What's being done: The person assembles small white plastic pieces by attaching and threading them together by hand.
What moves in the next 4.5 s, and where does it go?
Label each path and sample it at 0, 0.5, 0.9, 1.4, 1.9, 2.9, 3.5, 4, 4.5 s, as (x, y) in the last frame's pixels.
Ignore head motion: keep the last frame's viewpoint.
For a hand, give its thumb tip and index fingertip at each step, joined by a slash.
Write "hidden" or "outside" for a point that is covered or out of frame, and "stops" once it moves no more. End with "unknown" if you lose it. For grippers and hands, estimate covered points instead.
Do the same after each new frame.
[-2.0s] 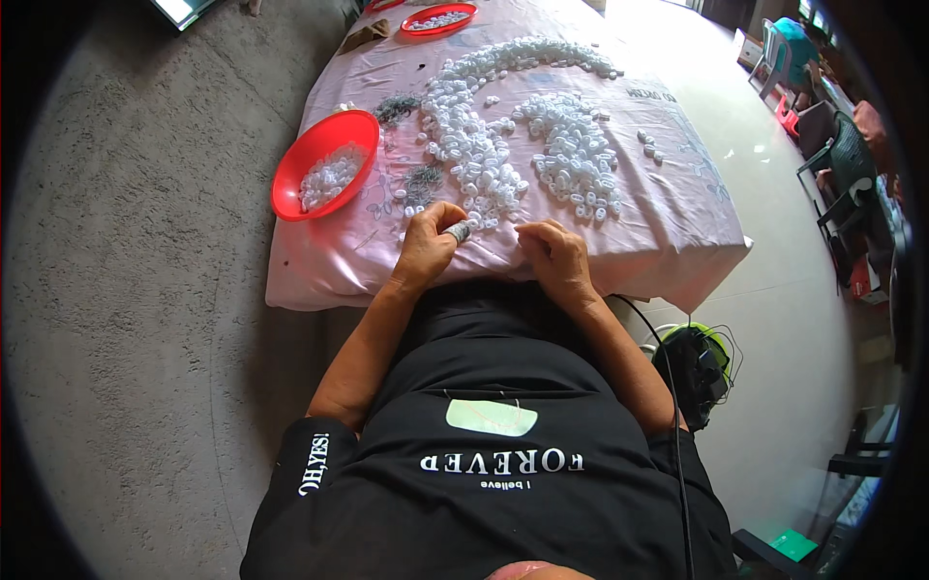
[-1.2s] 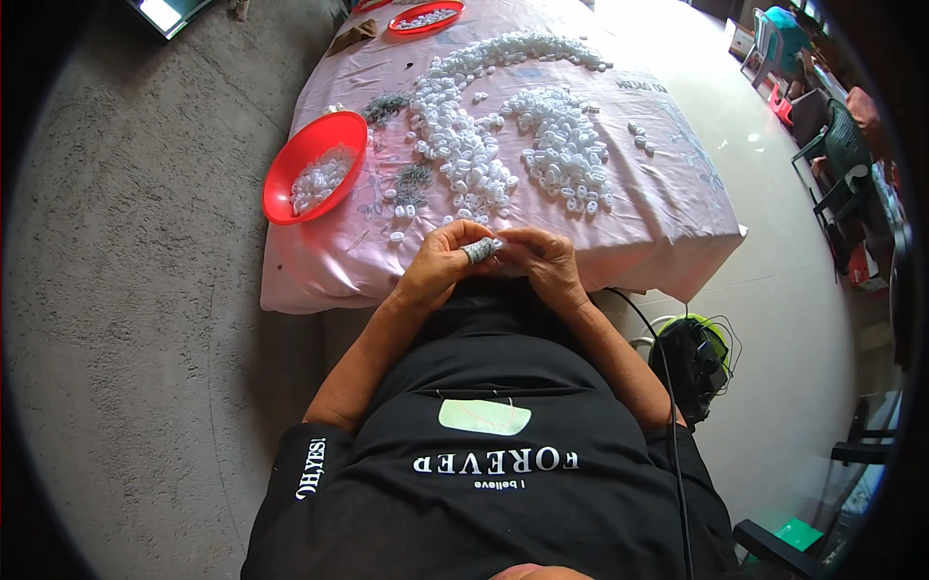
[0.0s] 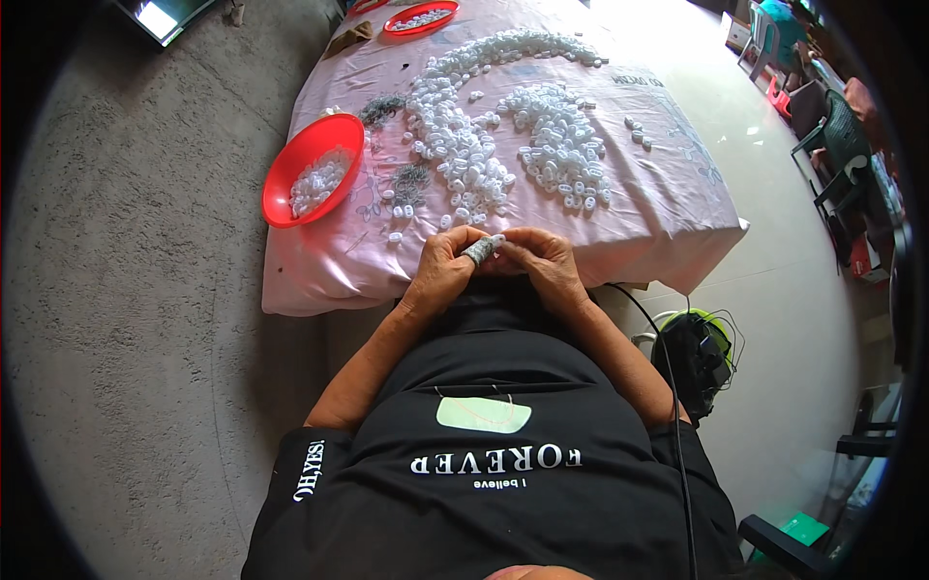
left hand: (490, 250)/(495, 244) (462, 235)/(469, 230) (434, 235)/(441, 225) (438, 239)/(450, 228) (445, 235)/(452, 229) (449, 234)/(457, 224) (451, 232)/(456, 218) (445, 237)/(448, 228) (395, 223)/(398, 213)
right hand: (508, 244)/(500, 241) (507, 241)/(502, 238) (504, 226)/(499, 219) (501, 232)/(496, 223) (501, 236)/(493, 230) stops

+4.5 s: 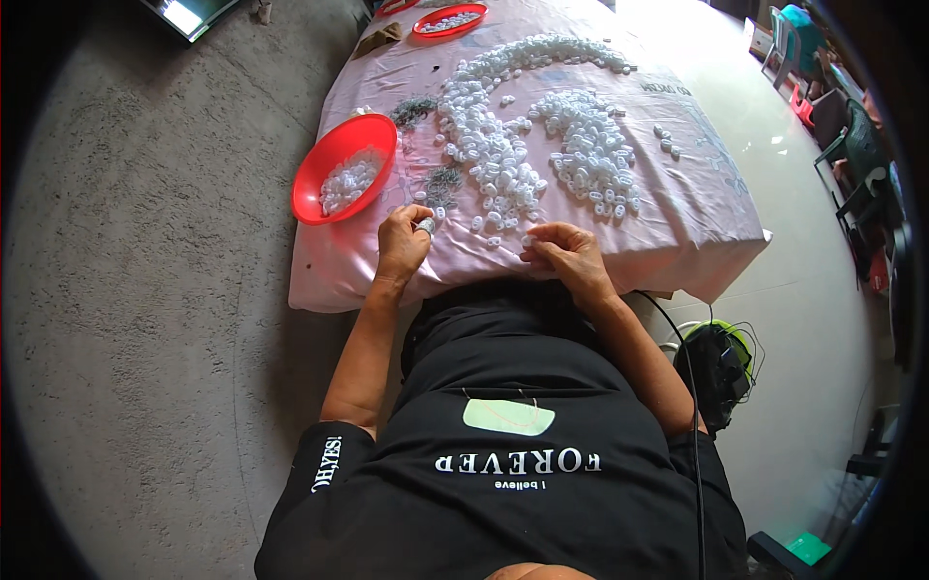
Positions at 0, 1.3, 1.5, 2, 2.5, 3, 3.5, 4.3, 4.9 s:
small white oval plastic piece: (493, 242) (493, 242) (493, 242) (493, 242) (494, 242) (491, 240) (513, 248) stops
left hand: (426, 224)/(429, 214) (426, 227)/(431, 221) (430, 231)/(433, 227) (441, 217)/(442, 212) (480, 251)/(491, 241) (480, 244)/(490, 234) (490, 255)/(507, 241) (505, 247)/(510, 239) (489, 245)/(498, 236)
right hand: (535, 241)/(529, 237) (542, 234)/(538, 227) (546, 228)/(545, 222) (543, 230)/(545, 224) (542, 231)/(545, 224) (542, 229)/(545, 224) (521, 245)/(518, 234) (522, 257)/(517, 240) (515, 254)/(510, 238)

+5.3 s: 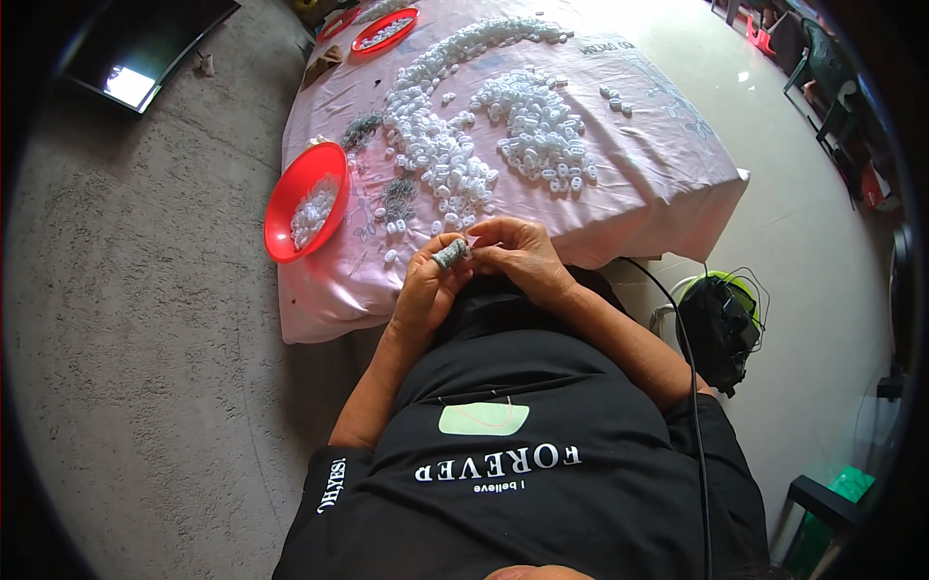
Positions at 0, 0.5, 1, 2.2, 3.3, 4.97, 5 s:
small white oval plastic piece: (470, 241) (469, 242) (471, 243) (478, 245) (491, 234) stops
left hand: (452, 247)/(460, 236) (452, 250)/(459, 241) (458, 256)/(464, 245) (458, 273)/(469, 259) (388, 397)/(420, 384) (319, 287)/(327, 281) (335, 288)/(345, 282)
right hand: (476, 252)/(468, 236) (476, 254)/(470, 238) (478, 255)/(469, 238) (490, 249)/(479, 236) (507, 239)/(497, 223) stops

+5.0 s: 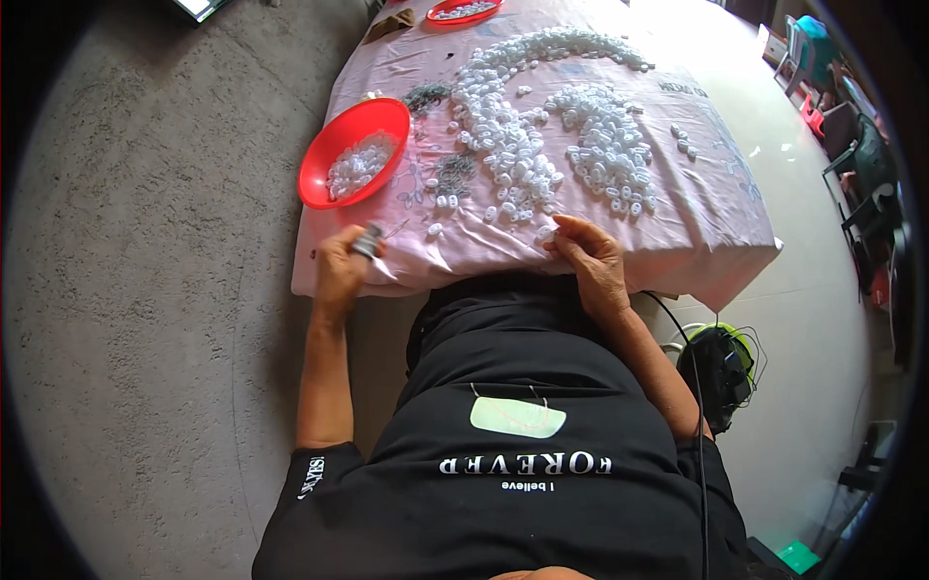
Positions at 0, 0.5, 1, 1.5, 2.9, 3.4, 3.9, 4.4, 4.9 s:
small white oval plastic piece: (546, 235) (561, 231) (555, 212) (553, 211) (550, 212) (549, 210) (558, 210) stops
left hand: (369, 248)/(381, 245) (467, 314)/(473, 309) (437, 202)/(448, 193) (443, 195)/(457, 182) (461, 208)/(460, 207) (506, 213)/(516, 205) (449, 224)/(466, 209) (489, 228)/(509, 213) (535, 240)/(538, 225)
right hand: (560, 238)/(555, 220) (567, 233)/(561, 213) (562, 216)/(558, 195) (562, 214)/(557, 196) (559, 225)/(554, 205) (556, 226)/(550, 205) (566, 221)/(561, 202) stops

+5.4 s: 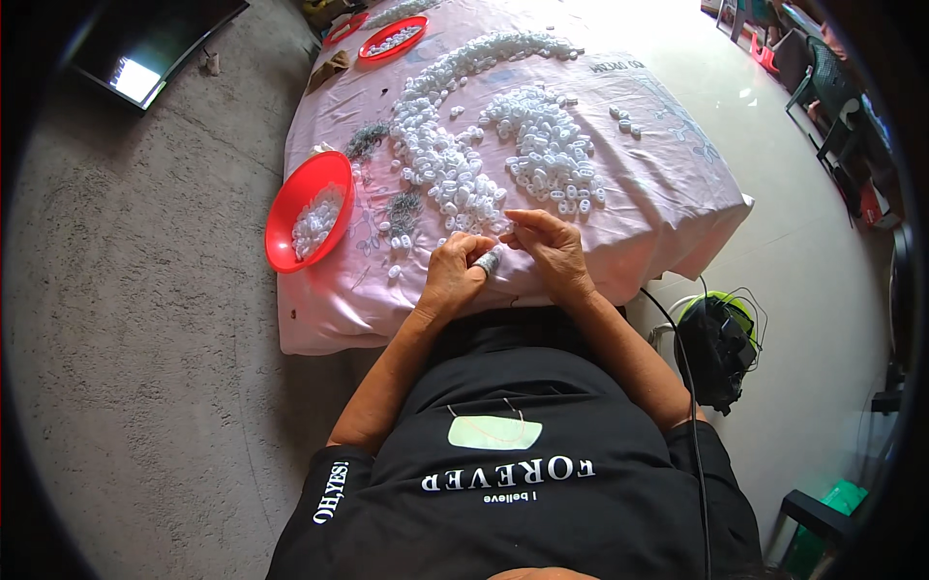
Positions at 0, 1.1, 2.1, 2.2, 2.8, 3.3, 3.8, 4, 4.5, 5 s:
small white oval plastic piece: (495, 251) (477, 233) (476, 245) (477, 246) (477, 246) (478, 246) (483, 232) stops
small white oval plastic piece: (505, 226) (493, 239) stops
left hand: (493, 259)/(491, 245) (458, 245)/(464, 228) (463, 254)/(468, 239) (466, 255)/(468, 238) (450, 262)/(473, 246) (468, 256)/(469, 248) (464, 245)/(470, 228) stops
right hand: (517, 229)/(507, 216) (507, 241)/(499, 231) stops

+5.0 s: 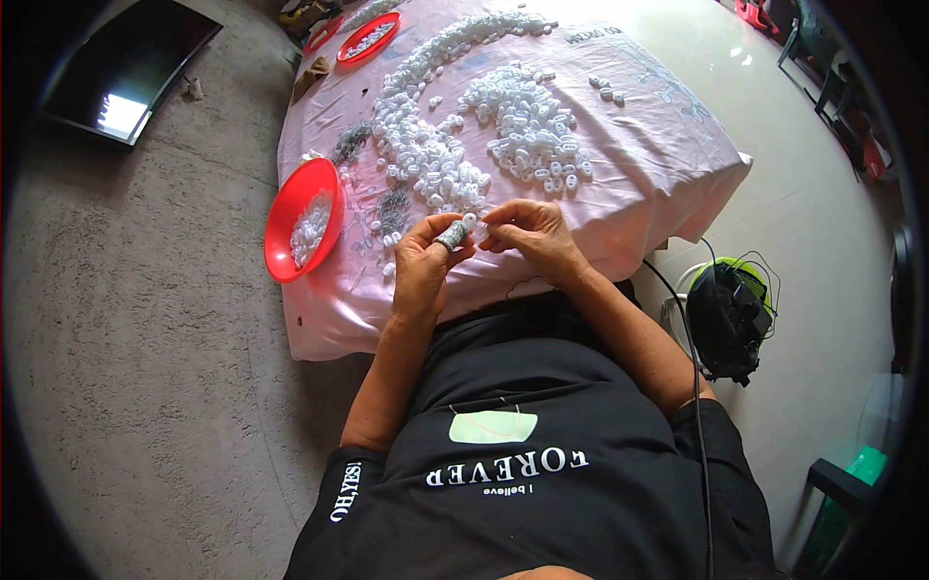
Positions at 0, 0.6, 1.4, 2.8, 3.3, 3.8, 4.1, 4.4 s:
small white oval plastic piece: (469, 220) (472, 220) (477, 225) (479, 232) (484, 238) (487, 245) stops
left hand: (452, 237)/(459, 218) (455, 238)/(463, 219) (461, 239)/(469, 222) (477, 249)/(473, 227) (478, 253)/(477, 233) stops
right hand: (494, 228)/(485, 224) (493, 228)/(484, 223) (493, 229)/(484, 219) (494, 232)/(483, 218) (497, 240)/(486, 224) (496, 249)/(483, 233) stops

